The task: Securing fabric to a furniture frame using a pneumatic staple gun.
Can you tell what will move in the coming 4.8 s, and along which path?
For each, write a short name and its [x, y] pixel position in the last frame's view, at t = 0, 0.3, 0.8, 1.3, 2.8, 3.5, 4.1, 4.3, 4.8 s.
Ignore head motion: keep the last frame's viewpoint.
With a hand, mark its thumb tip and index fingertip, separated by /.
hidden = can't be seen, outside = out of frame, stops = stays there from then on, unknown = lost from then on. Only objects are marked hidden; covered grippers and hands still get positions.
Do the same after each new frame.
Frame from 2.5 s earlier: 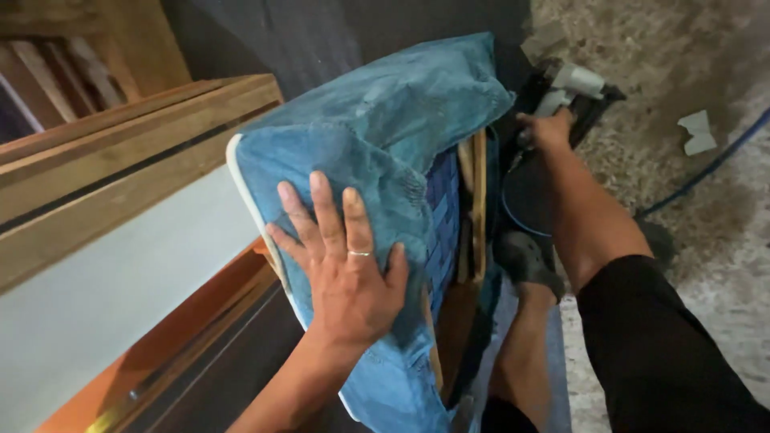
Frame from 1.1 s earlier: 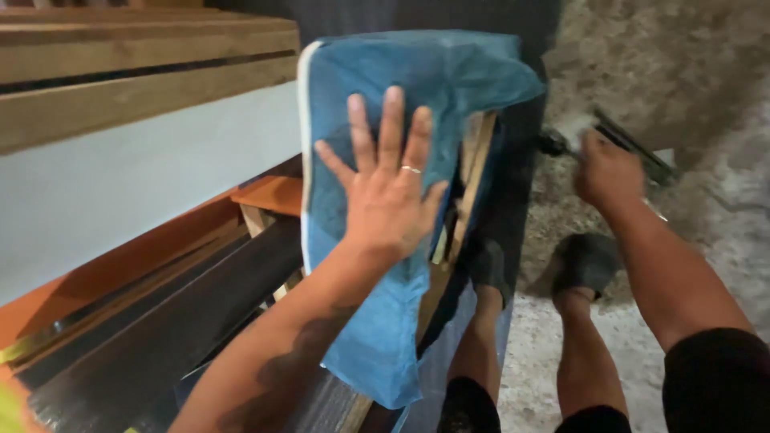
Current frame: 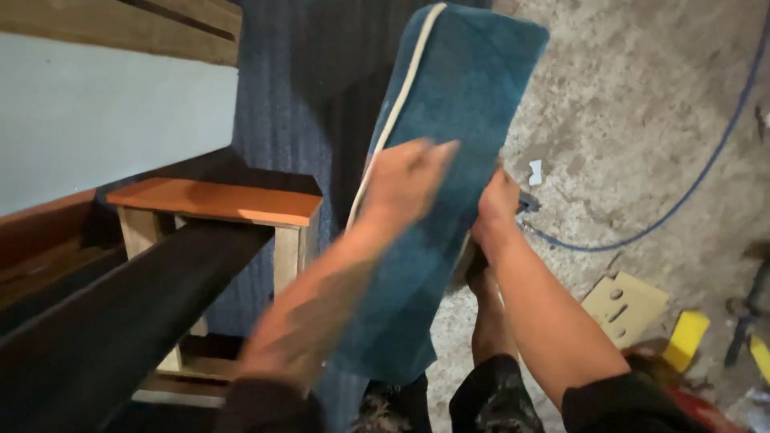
teal fabric-covered furniture frame: [433, 192] [435, 192] [452, 169] [449, 181] [440, 179] [491, 124] [482, 149] [482, 147] [473, 148]
pneumatic staple gun: [526, 207] [526, 207] [526, 207] [526, 207] [526, 207] [543, 159] [557, 171] [582, 135] [534, 150]
left hand: [430, 151]/[425, 166] [244, 214]/[227, 199] [429, 147]/[408, 97] [503, 196]/[510, 141] [498, 156]/[488, 93] [499, 151]/[503, 85] [488, 156]/[490, 87] [487, 157]/[494, 86] [485, 161]/[492, 80]
right hand: [493, 156]/[473, 156] [508, 154]/[484, 159] [506, 144]/[488, 147] [514, 153]/[494, 157] [489, 144]/[477, 169] [523, 176]/[530, 169] [550, 192]/[538, 159] [552, 162]/[543, 129] [518, 173]/[515, 138]

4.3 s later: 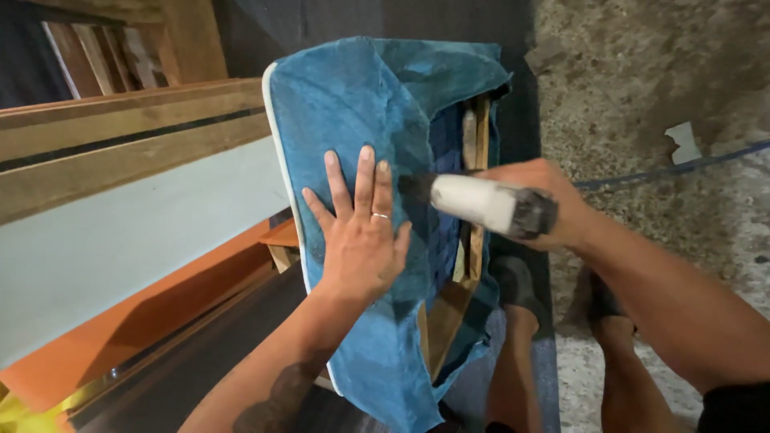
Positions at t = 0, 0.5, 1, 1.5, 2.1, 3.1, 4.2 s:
teal fabric-covered furniture frame: [387, 223] [377, 226] [361, 239] [352, 264] [387, 259] [409, 258] [409, 253]
pneumatic staple gun: [485, 202] [477, 211] [572, 244] [503, 296] stops
left hand: [407, 228]/[382, 165] [408, 232]/[376, 160] [385, 242]/[364, 177] [388, 243]/[380, 196] [357, 256]/[365, 220] [328, 222]/[312, 174] [396, 263]/[388, 207]
right hand: [487, 227]/[470, 191] [489, 231]/[477, 193] [563, 264]/[567, 254] [411, 252]/[411, 239] [457, 246]/[442, 240] [504, 226]/[494, 234] [485, 214]/[481, 217]

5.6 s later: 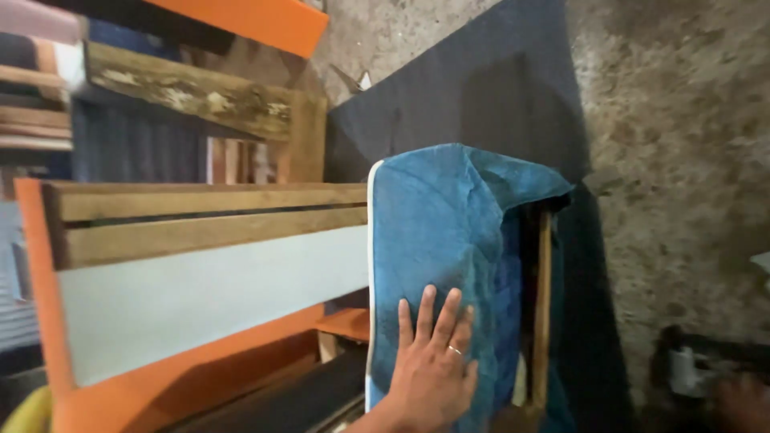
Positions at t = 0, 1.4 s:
teal fabric-covered furniture frame: [457, 301] [463, 267]
pneumatic staple gun: [701, 367] [577, 319]
left hand: [473, 364]/[467, 307] [495, 323]/[477, 267]
right hand: [690, 379]/[701, 378] [587, 338]/[566, 299]

